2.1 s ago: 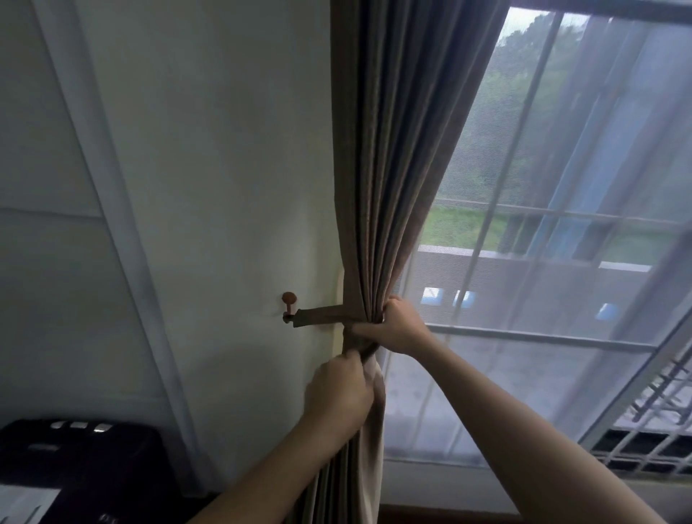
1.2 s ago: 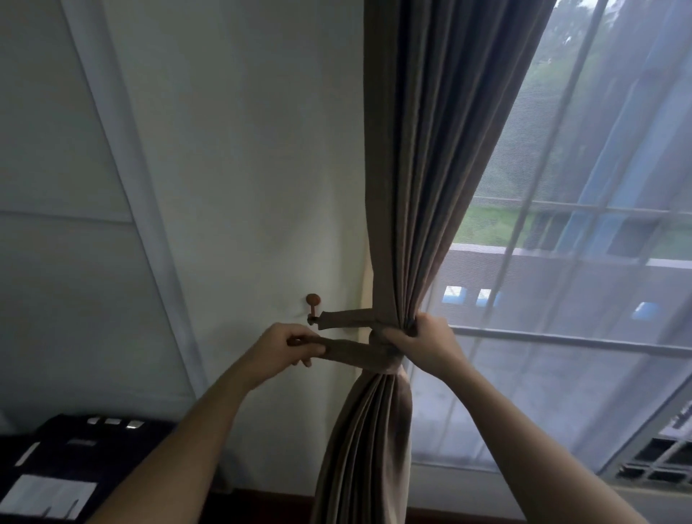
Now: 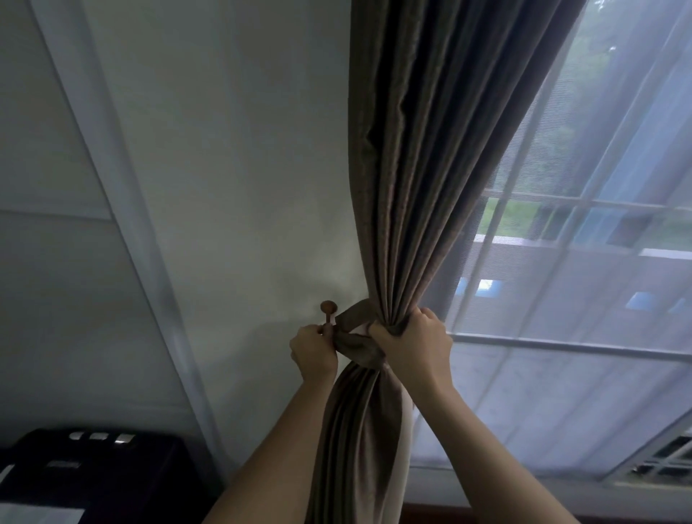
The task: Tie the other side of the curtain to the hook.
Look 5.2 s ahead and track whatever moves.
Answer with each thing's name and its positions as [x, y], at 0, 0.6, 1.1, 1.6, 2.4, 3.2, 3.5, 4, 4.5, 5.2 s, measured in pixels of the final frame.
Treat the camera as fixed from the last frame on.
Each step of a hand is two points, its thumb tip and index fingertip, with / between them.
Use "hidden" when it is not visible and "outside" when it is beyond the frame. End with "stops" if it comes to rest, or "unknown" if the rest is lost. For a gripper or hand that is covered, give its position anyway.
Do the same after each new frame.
brown pleated curtain: [402, 259] [412, 266] [417, 267] [410, 274] [420, 269] [411, 273] [411, 273] [410, 277] [413, 276] [417, 279]
brown fabric curtain tieback: [360, 342] [368, 344] [368, 344] [381, 334] [381, 334] [393, 335] [393, 335] [390, 339] stops
left hand: [329, 322]/[331, 338] [331, 329]/[328, 343] [325, 324]/[322, 329] [334, 380]/[340, 364] [415, 422]/[409, 418] [387, 352]/[377, 341] [381, 337]/[373, 336] [388, 384]/[379, 367] [392, 388]/[379, 383] [394, 388]/[383, 361]
right hand: [377, 321]/[391, 323] [376, 321]/[390, 325] [384, 327]/[401, 330] [405, 394]/[413, 370] [431, 358]/[419, 352] [421, 338]/[424, 328] [425, 359]/[422, 351] [416, 374]/[405, 382] [409, 381]/[417, 362] [412, 376]/[408, 343]

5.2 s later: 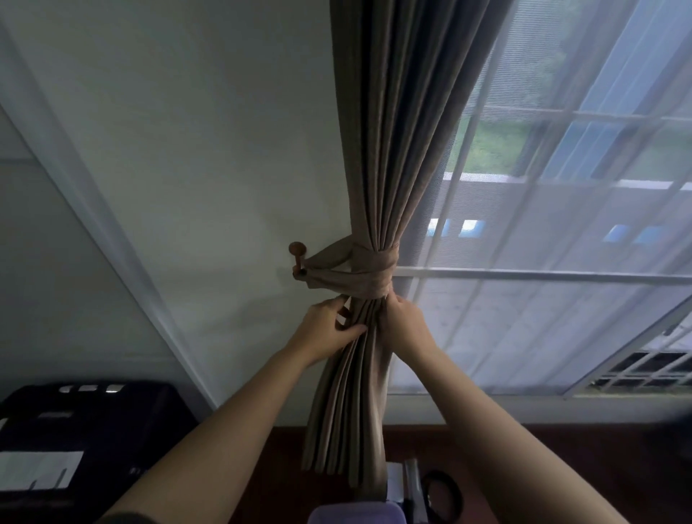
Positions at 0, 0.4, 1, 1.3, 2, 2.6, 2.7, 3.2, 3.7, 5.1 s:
brown fabric curtain tieback: [359, 274] [359, 274] [359, 274] [364, 277] [366, 277] [367, 276] [367, 277] [364, 275] [375, 256] [370, 271]
left hand: [365, 324]/[355, 299] [367, 329]/[357, 293] [340, 300]/[340, 280] [354, 287]/[355, 274] [347, 273]/[345, 272] [359, 249]/[352, 249] [359, 251]/[352, 252] [340, 233]/[339, 237] [385, 263]/[373, 279] [363, 270]/[354, 272]
right hand: [383, 311]/[380, 280] [382, 325]/[369, 283] [414, 285]/[404, 268] [386, 281]/[383, 273] [402, 259]/[407, 258] [393, 250]/[396, 248] [392, 249]/[398, 250] [417, 230]/[411, 231] [390, 295]/[379, 304] [394, 257]/[394, 252]

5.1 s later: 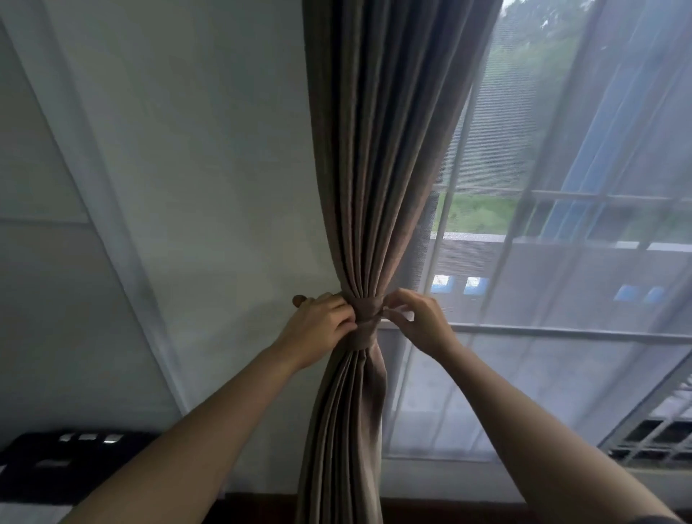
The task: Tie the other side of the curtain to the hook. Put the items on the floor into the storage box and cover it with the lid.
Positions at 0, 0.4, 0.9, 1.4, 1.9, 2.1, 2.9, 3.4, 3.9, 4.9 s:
brown pleated curtain: [367, 256] [367, 256] [367, 256] [367, 256] [367, 256] [364, 259] outside stops
brown fabric curtain tieback: [363, 322] [364, 323] [368, 322] [368, 323] [354, 318] [353, 316] [353, 323] [350, 322] [349, 319] hidden
left hand: [355, 321]/[348, 323] [361, 326]/[352, 322] [362, 321]/[356, 323] [363, 315]/[354, 314] [326, 330]/[334, 312] [336, 324]/[334, 320] [314, 326]/[318, 322] [317, 324]/[321, 318] [326, 404]/[320, 392] outside
right hand: [386, 310]/[386, 305] [381, 318]/[383, 311] [384, 323]/[386, 315] [390, 305]/[382, 302] [371, 318]/[382, 286] [343, 315]/[377, 284] [358, 352]/[387, 306] [350, 330]/[377, 300] [374, 392]/[398, 360] outside

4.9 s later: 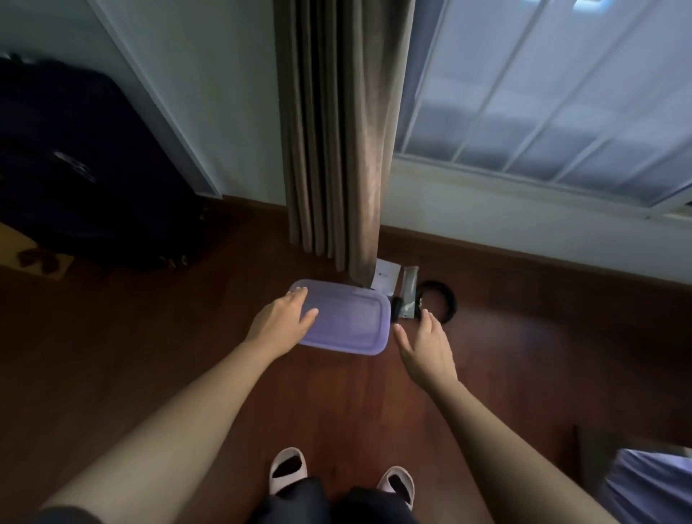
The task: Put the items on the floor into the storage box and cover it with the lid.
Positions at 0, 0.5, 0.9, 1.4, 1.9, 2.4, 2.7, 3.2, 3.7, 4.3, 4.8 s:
purple plastic storage box: [337, 321] [337, 321] [334, 321] [370, 366] [405, 374] [406, 371] [404, 371] [405, 369] [405, 367] [394, 366] [394, 366]
purple plastic lid: [337, 317] [337, 317] [334, 317] [370, 363] [405, 370] [407, 368] [405, 368] [406, 366] [405, 361] [486, 344] [492, 364]
left hand: [314, 308]/[303, 286] [304, 303]/[290, 289] [300, 300]/[288, 295] [338, 340]/[330, 333] [372, 348]/[362, 335] [376, 340]/[364, 332] [373, 341]/[361, 334] [374, 339]/[366, 331] [373, 333]/[368, 327] [375, 317]/[364, 301] [364, 324]/[362, 313]
right hand: [396, 327]/[426, 310] [375, 321]/[395, 308] [378, 319]/[393, 309] [422, 369]/[430, 361] [456, 377]/[467, 367] [456, 376]/[467, 366] [454, 373]/[466, 362] [454, 374]/[466, 365] [455, 374]/[466, 366] [526, 381]/[536, 382] [503, 404]/[512, 415]

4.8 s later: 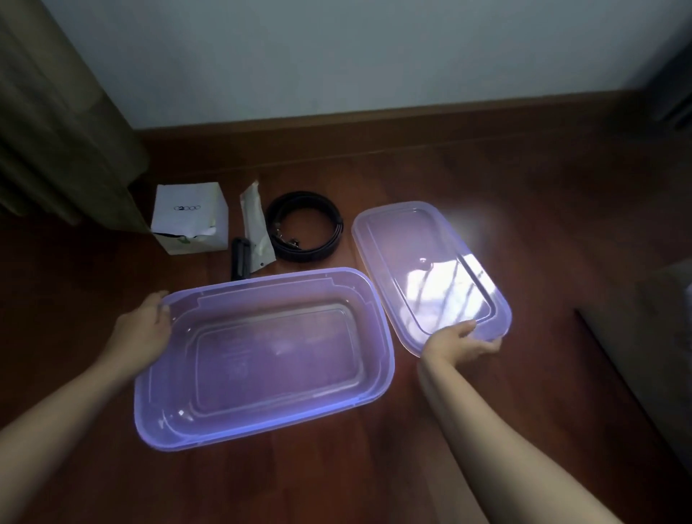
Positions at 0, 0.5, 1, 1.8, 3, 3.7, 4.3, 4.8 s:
coiled black belt: [304, 226] [304, 226] [304, 226] [312, 207] [326, 338] stops
small white cardboard box: [190, 217] [190, 217] [190, 217] [190, 217] [190, 217] [190, 217] [191, 214] [231, 254]
left hand: [166, 305]/[162, 290] [167, 304]/[158, 296] [186, 273]/[170, 253] [294, 231]/[302, 225] [295, 371]/[308, 355] [299, 300]/[272, 310] [190, 239]/[193, 213] [216, 309]/[217, 281]
right hand: [473, 325]/[494, 338] [438, 290]/[459, 281] [375, 297]/[364, 275] [371, 298]/[360, 276] stops

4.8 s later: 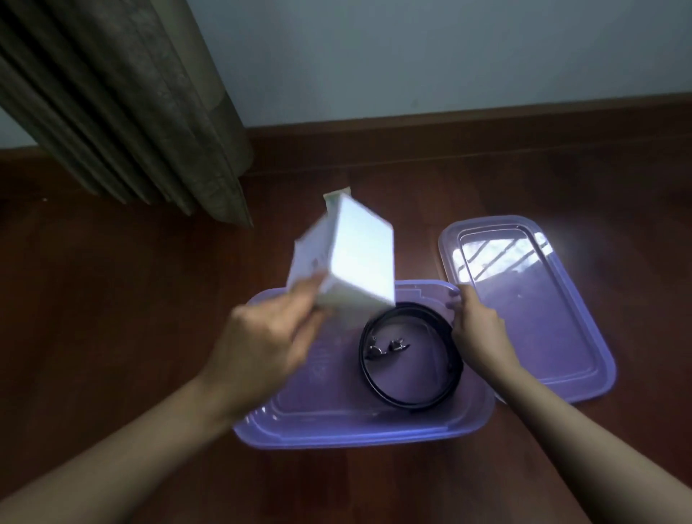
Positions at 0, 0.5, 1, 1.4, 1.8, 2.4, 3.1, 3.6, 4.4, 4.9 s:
small white cardboard box: [344, 259] [308, 341] stops
small black cylindrical device: [328, 260] [328, 260] [330, 262] [328, 252] [423, 325] [419, 353] [406, 358] [406, 358] [406, 358] hidden
long white plastic packet: [336, 196] [336, 196] [336, 196] [336, 196] [336, 196] [336, 196] [336, 196] [355, 223] [385, 261] [373, 354]
left hand: [325, 316]/[323, 285] [290, 381]/[301, 368] [336, 238]/[318, 230] [339, 239]/[324, 236] [414, 328]/[410, 313] [413, 344]/[418, 340] [391, 393]/[393, 379] [370, 254]/[372, 236] [383, 277]/[363, 284] [326, 386]/[333, 322]
right hand: [466, 312]/[454, 296] [466, 311]/[454, 296] [466, 312]/[454, 296] [465, 312]/[454, 296] [464, 310]/[453, 297] [465, 309]/[453, 295] [464, 309]/[453, 295] [464, 308]/[453, 294] [430, 268]/[423, 267] [374, 335]/[384, 291]

